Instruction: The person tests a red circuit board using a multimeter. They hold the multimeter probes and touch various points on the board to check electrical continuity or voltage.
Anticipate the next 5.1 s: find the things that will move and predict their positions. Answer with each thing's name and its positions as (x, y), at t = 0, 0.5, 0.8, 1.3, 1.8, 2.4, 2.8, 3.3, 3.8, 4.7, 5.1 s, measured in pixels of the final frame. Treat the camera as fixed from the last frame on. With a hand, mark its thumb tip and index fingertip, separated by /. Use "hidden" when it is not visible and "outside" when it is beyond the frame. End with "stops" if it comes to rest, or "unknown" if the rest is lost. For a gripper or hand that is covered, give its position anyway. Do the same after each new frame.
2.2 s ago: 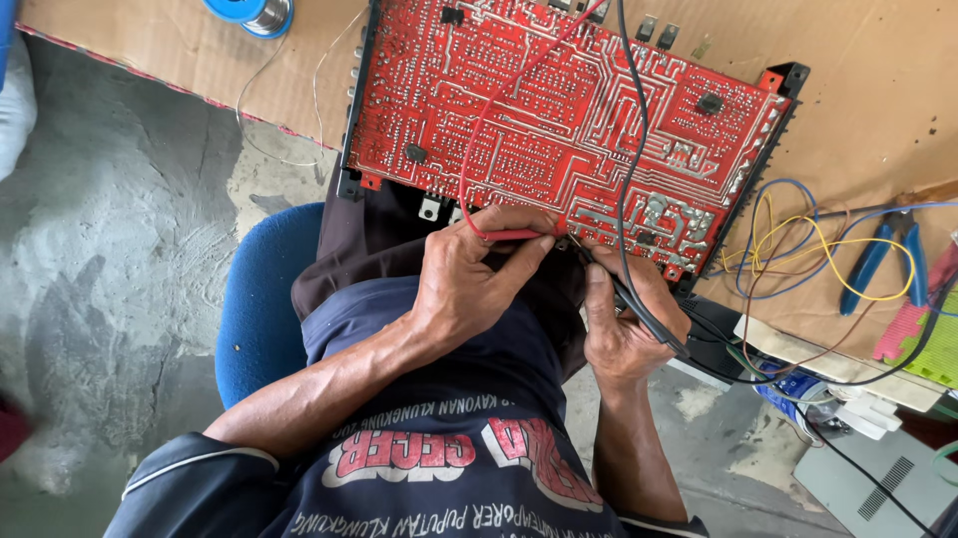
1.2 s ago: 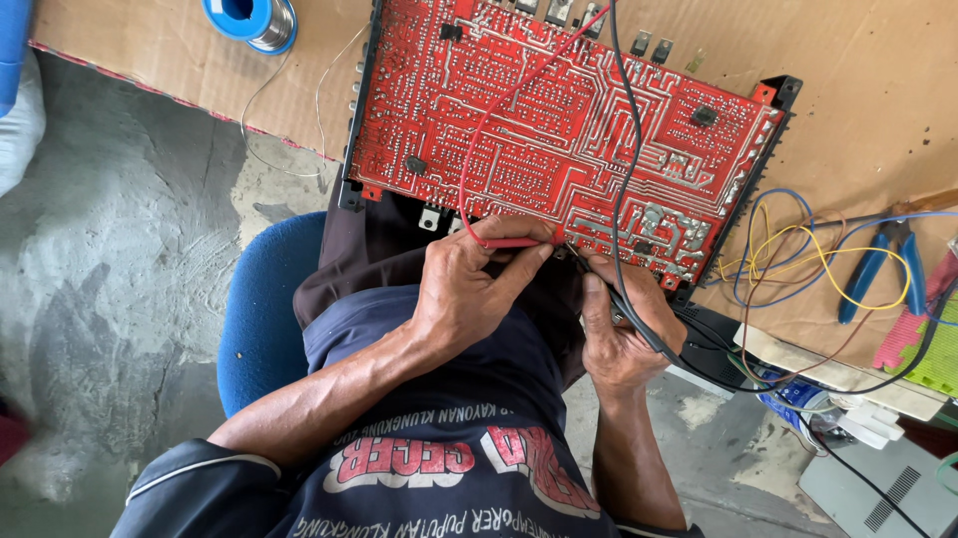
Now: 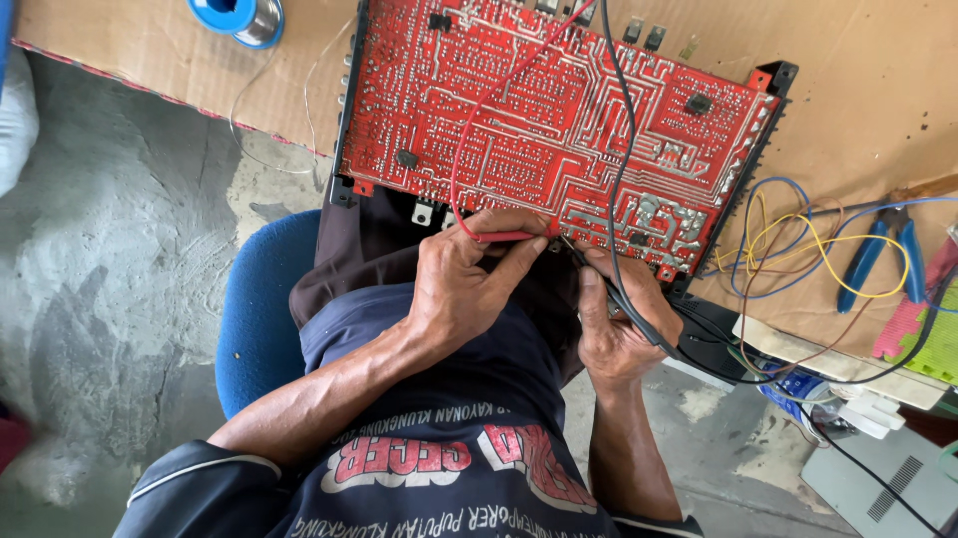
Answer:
red multimeter probe: (506, 236) (505, 236) (504, 242) (523, 253) (530, 252) stops
black multimeter probe: (621, 302) (619, 302) (672, 308) (655, 311) (654, 303) (652, 302) (652, 304) (643, 313) stops
left hand: (545, 240)/(545, 223) (544, 238)/(543, 224) (543, 248)/(543, 231) (560, 258)/(558, 242) (562, 256)/(561, 241) (558, 253)/(562, 238) (559, 251)/(563, 236) (569, 251)/(567, 235) stops
right hand: (588, 267)/(591, 255) (584, 266)/(588, 254) (638, 287)/(642, 269) (619, 279)/(634, 268) (614, 266)/(626, 254) (611, 266)/(624, 254) (613, 266)/(624, 254) (604, 275)/(617, 268) (603, 268)/(614, 259) stops

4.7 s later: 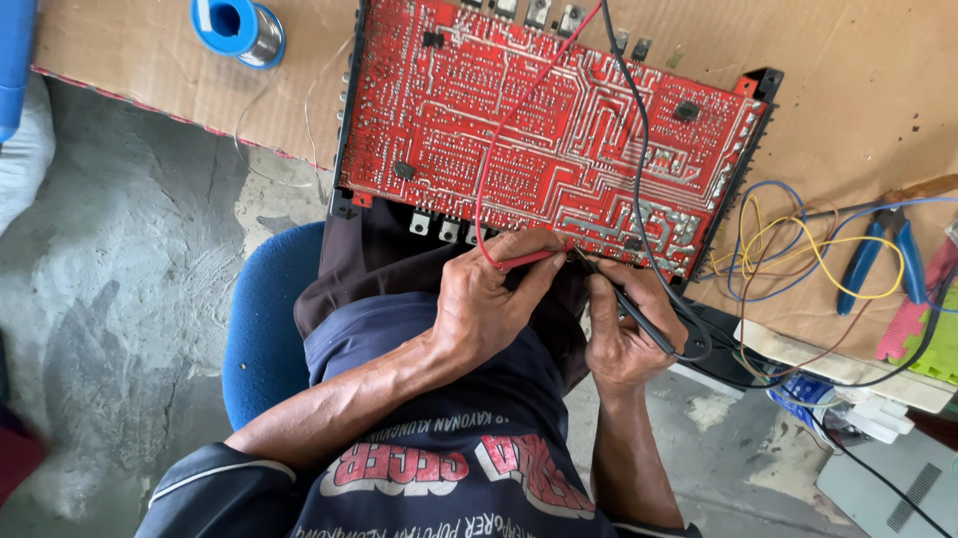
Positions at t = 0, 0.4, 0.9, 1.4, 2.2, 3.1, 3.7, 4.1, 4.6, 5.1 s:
black multimeter probe: (636, 315) (637, 316) (636, 315) (655, 320) (644, 311) (646, 315) (640, 314) stops
right hand: (593, 272)/(605, 265) (597, 273)/(606, 265) (597, 273)/(606, 265) (619, 283)/(628, 274) (606, 269)/(616, 262) (612, 273)/(618, 265) (604, 274)/(610, 266) stops

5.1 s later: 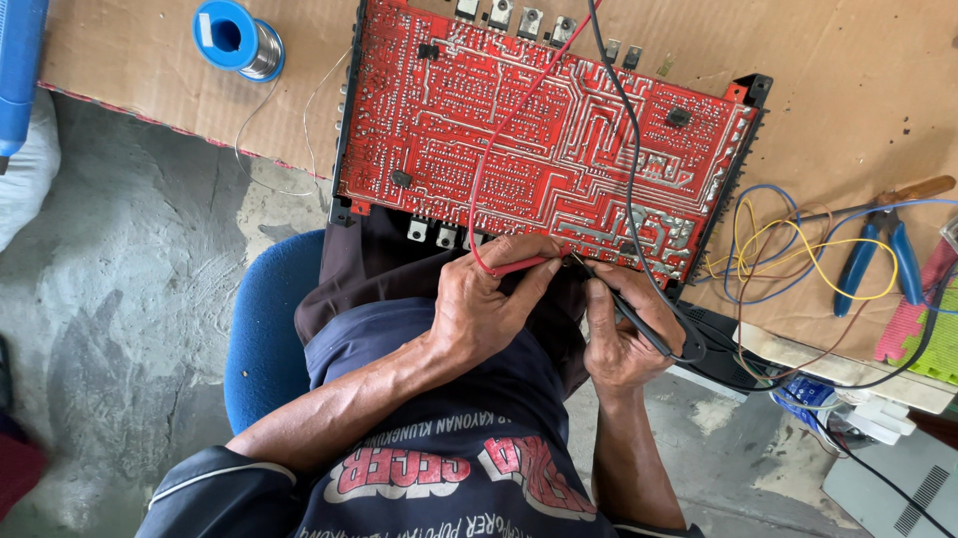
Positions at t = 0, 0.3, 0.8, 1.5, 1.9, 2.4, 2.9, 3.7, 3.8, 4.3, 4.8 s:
black multimeter probe: (632, 315) (632, 317) (632, 316) (647, 324) (652, 327) stops
right hand: (596, 277)/(601, 268) (593, 277)/(599, 269) (593, 276)/(599, 266) (612, 286)/(620, 277) (615, 287)/(623, 284) (621, 284)/(626, 282) (622, 283)/(628, 281) (621, 284)/(628, 282) (622, 284)/(626, 282) (624, 283)/(627, 280) (630, 285)/(635, 282)

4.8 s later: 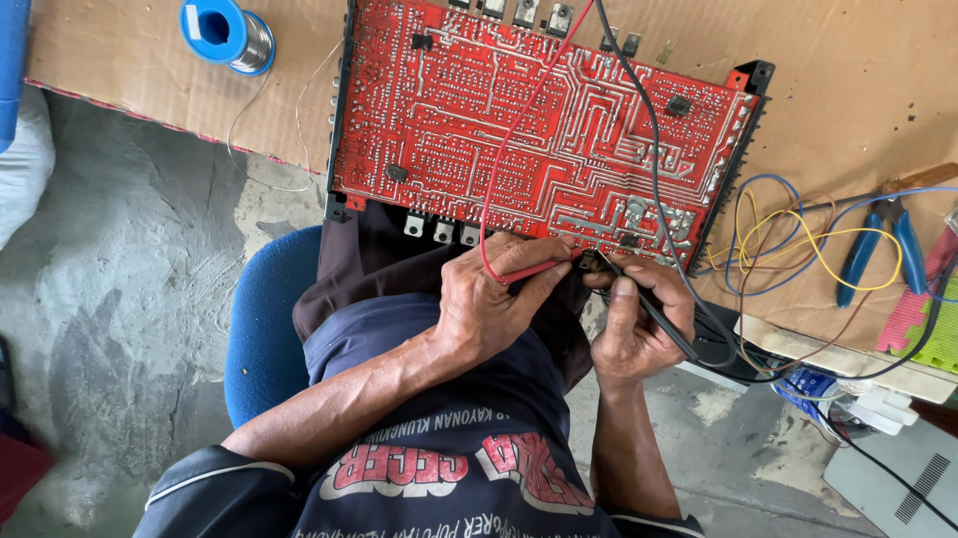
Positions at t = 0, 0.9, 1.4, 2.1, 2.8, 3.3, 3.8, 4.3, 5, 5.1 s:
red multimeter probe: (533, 269) (534, 270) (538, 266) (543, 266) (503, 287) (386, 223) (392, 231) (387, 236) stops
black multimeter probe: (657, 317) (656, 316) (658, 315) (658, 313) (652, 319) (555, 287) (508, 291) (496, 299) stops
left hand: (563, 263)/(568, 249) (563, 264)/(568, 248) (568, 265)/(570, 246) (570, 264)/(575, 247) (531, 292)/(530, 274) (423, 233)/(419, 217) (430, 237)/(420, 223) (422, 235)/(412, 226) stops
right hand: (630, 278)/(635, 275) (629, 277)/(633, 275) (630, 277)/(634, 275) (629, 277)/(633, 273) (617, 291)/(617, 279) (507, 264)/(522, 245) (465, 256)/(478, 244) (456, 265)/(469, 253) stops

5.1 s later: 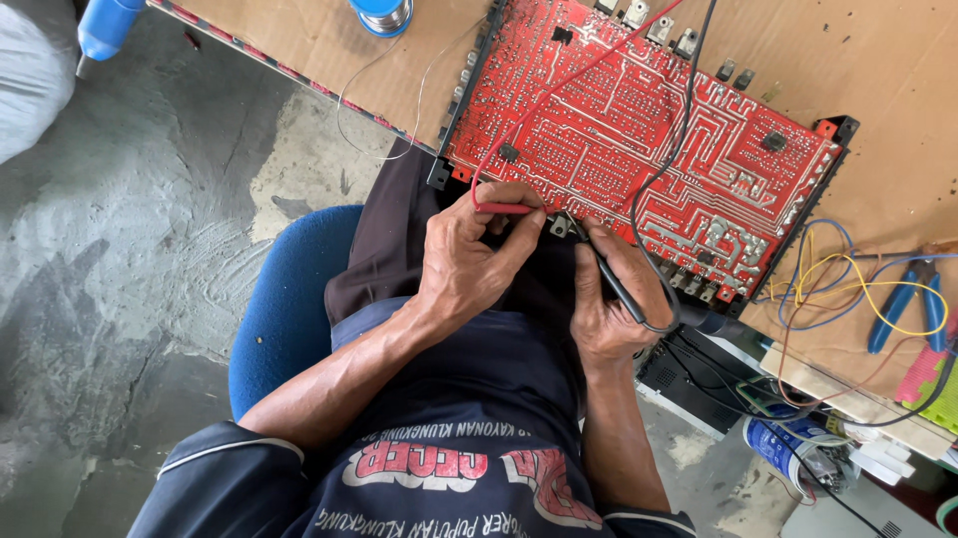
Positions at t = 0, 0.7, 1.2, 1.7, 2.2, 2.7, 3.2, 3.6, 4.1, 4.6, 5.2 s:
red multimeter probe: (509, 209) (508, 209) (509, 210) (507, 208) (505, 207) (505, 208) (503, 209) (519, 208) (462, 134) (525, 196) (598, 276)
black multimeter probe: (614, 282) (616, 283) (615, 283) (606, 284) (606, 279) (610, 276) (646, 282) (670, 272) (741, 278) (737, 299) (574, 306)
left hand: (544, 214)/(538, 203) (542, 214)/(538, 203) (541, 218)/(535, 204) (537, 215)/(534, 204) (539, 215)/(533, 203) (539, 216)/(536, 203) (539, 218)/(535, 204) (542, 236)/(543, 227) (480, 163)/(485, 146) (530, 230)/(535, 211) (570, 311)/(590, 265)
right hand: (578, 244)/(591, 232) (578, 242)/(590, 232) (579, 243)/(588, 233) (573, 244)/(583, 235) (574, 240)/(590, 230) (576, 237)/(587, 226) (605, 245)/(618, 234) (648, 256)/(638, 246) (714, 272)/(695, 262) (704, 307)/(667, 295) (566, 311)/(592, 333)

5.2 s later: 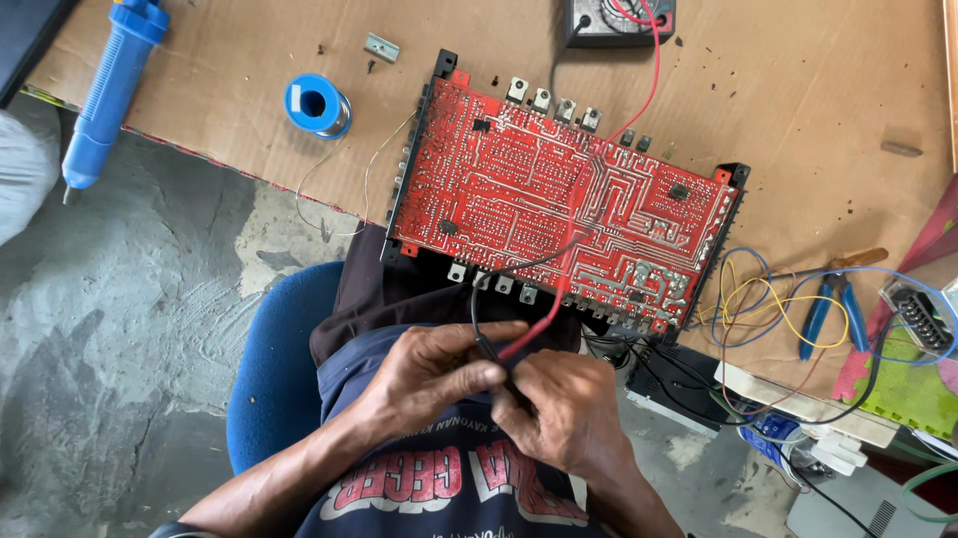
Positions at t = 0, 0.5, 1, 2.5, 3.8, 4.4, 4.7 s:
red multimeter probe: (524, 342) (540, 328) hidden (493, 306) stops
black multimeter probe: (503, 374) (496, 363) (352, 282) (393, 280) (406, 280) stops
left hand: (499, 378)/(519, 330) (515, 381)/(522, 360) (374, 288)/(378, 271) (437, 272)/(426, 260) (441, 271)/(439, 260) stops
right hand: (495, 380)/(521, 394) (549, 311)/(523, 303) (853, 457)/(871, 404) (459, 283)/(468, 273) stops

